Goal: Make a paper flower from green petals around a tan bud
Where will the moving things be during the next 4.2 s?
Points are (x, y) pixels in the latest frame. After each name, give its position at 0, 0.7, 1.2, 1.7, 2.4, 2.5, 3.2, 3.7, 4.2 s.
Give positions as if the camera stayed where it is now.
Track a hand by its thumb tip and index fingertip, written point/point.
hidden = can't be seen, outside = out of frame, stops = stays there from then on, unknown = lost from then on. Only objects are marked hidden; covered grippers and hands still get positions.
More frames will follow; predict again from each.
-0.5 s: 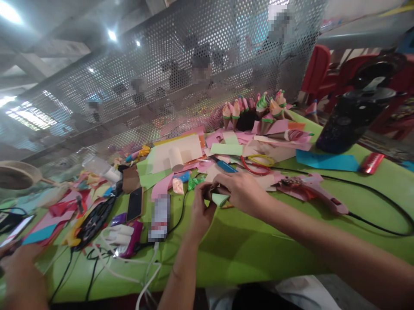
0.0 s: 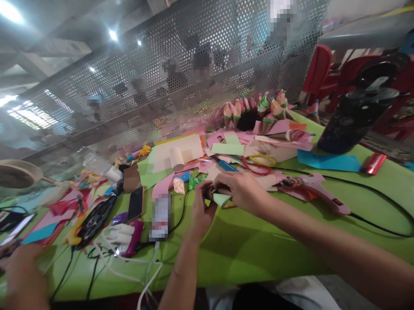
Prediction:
left hand: (215, 201)/(211, 184) (211, 196)/(211, 189) (208, 192)/(209, 190) (204, 191)/(205, 191) (207, 191)/(208, 188) (207, 191)/(207, 188) (210, 193)/(207, 190) (213, 196)/(210, 192) (213, 192)/(212, 193)

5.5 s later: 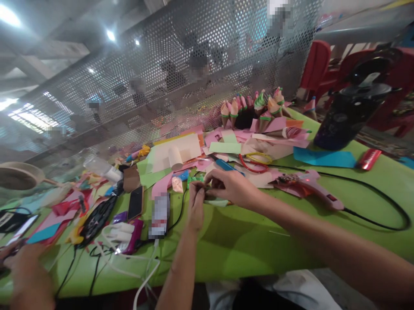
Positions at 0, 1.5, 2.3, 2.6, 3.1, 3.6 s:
light green paper petal: (217, 201) (209, 231) stops
tan paper bud: hidden (204, 186) (210, 192) (210, 192) (217, 193) (220, 191)
pink glue gun: (312, 184) (310, 182) (313, 184) (321, 183) (254, 172) (221, 183)
left hand: (205, 187)/(204, 188) (215, 192)/(209, 181) (225, 194)/(217, 194) (226, 195)/(217, 195) (229, 196)/(222, 195) (225, 201)/(222, 196)
right hand: (209, 192)/(207, 187) (305, 190)/(313, 176) (323, 194)/(333, 190) (330, 189)/(329, 182) (258, 193)/(257, 188) (229, 208)/(234, 204)

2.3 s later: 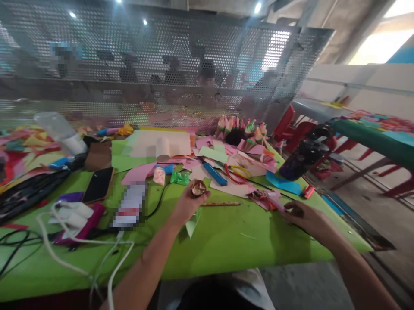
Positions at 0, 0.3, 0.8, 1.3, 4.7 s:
pink glue gun: (275, 201) (282, 200) (249, 176) (218, 179) (231, 187)
left hand: (213, 193)/(204, 192) (215, 194)/(204, 193) (214, 196)/(206, 194) (207, 201)/(206, 196) (202, 194)/(198, 191)
right hand: (280, 210)/(285, 209) (287, 206)/(285, 202) (243, 196)/(242, 193) (217, 205)/(220, 203) (226, 198)/(227, 197)

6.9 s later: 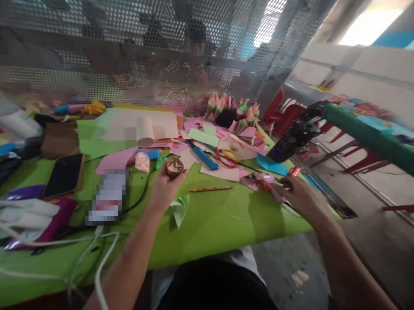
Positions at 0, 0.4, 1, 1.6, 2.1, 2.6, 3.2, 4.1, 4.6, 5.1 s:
light green paper petal: (179, 209) (179, 209) (192, 182) (208, 173) (208, 174) (210, 174) (209, 174) (200, 171) (200, 171) (205, 173)
tan paper bud: (174, 168) (168, 165) (173, 171) (182, 176) (182, 177) (183, 177) (182, 176) (174, 174) (180, 177) (183, 178)
left hand: (187, 171)/(180, 167) (181, 168)/(174, 165) (190, 173)/(184, 173) (199, 180)/(194, 177) (195, 180)/(191, 178) (195, 181)/(192, 179) (193, 180)/(191, 178) (191, 176)/(187, 174) (197, 179)/(191, 177) (201, 181)/(194, 181)
right hand: (270, 184)/(278, 188) (191, 218)/(195, 202) (202, 180)/(195, 179) (198, 176)/(201, 176) (201, 174)/(201, 177) (202, 174)/(201, 177) (201, 175)/(198, 177) (207, 171)/(197, 166) (197, 179)/(196, 170) (197, 175)/(205, 174)

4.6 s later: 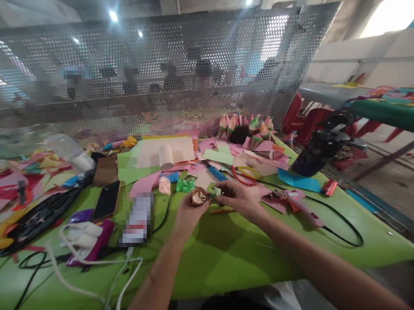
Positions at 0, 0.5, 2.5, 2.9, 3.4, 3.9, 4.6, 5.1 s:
light green paper petal: (216, 192) (220, 195) (221, 197) (224, 194) (222, 193) (222, 196) (225, 194) (228, 193)
tan paper bud: (199, 197) (202, 199) hidden (205, 198) (203, 196) (199, 195) (209, 199) (210, 198)
right hand: (214, 199)/(213, 190) (214, 196)/(223, 194) (212, 203)/(214, 193) (214, 198)/(221, 193) (218, 201)/(215, 193) (218, 204)/(216, 197) (220, 193)/(225, 194) (221, 193)/(225, 194)

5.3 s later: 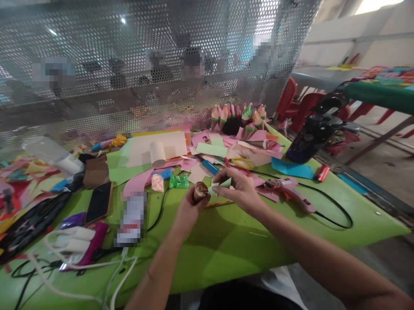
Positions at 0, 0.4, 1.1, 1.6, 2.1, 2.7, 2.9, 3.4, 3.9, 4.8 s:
light green paper petal: (221, 186) (215, 186) (209, 184) (213, 181) (214, 183) (214, 184) (213, 185) (207, 193) (204, 194) (203, 199)
tan paper bud: (201, 191) (193, 189) (184, 188) (197, 189) (203, 191) (204, 191) (204, 192) (201, 193) stops
left hand: (212, 196)/(206, 190) (207, 194)/(201, 187) (205, 191)/(198, 189) (207, 193)/(200, 186) (209, 197)/(206, 189) (208, 198)/(208, 190) (210, 197)/(206, 187) (204, 195)/(204, 191) (209, 198)/(203, 191) (200, 199)/(202, 191)
right hand: (213, 188)/(216, 185) (215, 187)/(216, 181) (216, 185)/(210, 172) (215, 184)/(220, 188) (216, 186)/(225, 193) (214, 190)/(224, 198) (214, 191)/(223, 198) (209, 198)/(211, 203) (207, 206)/(207, 207) (214, 198)/(213, 201)

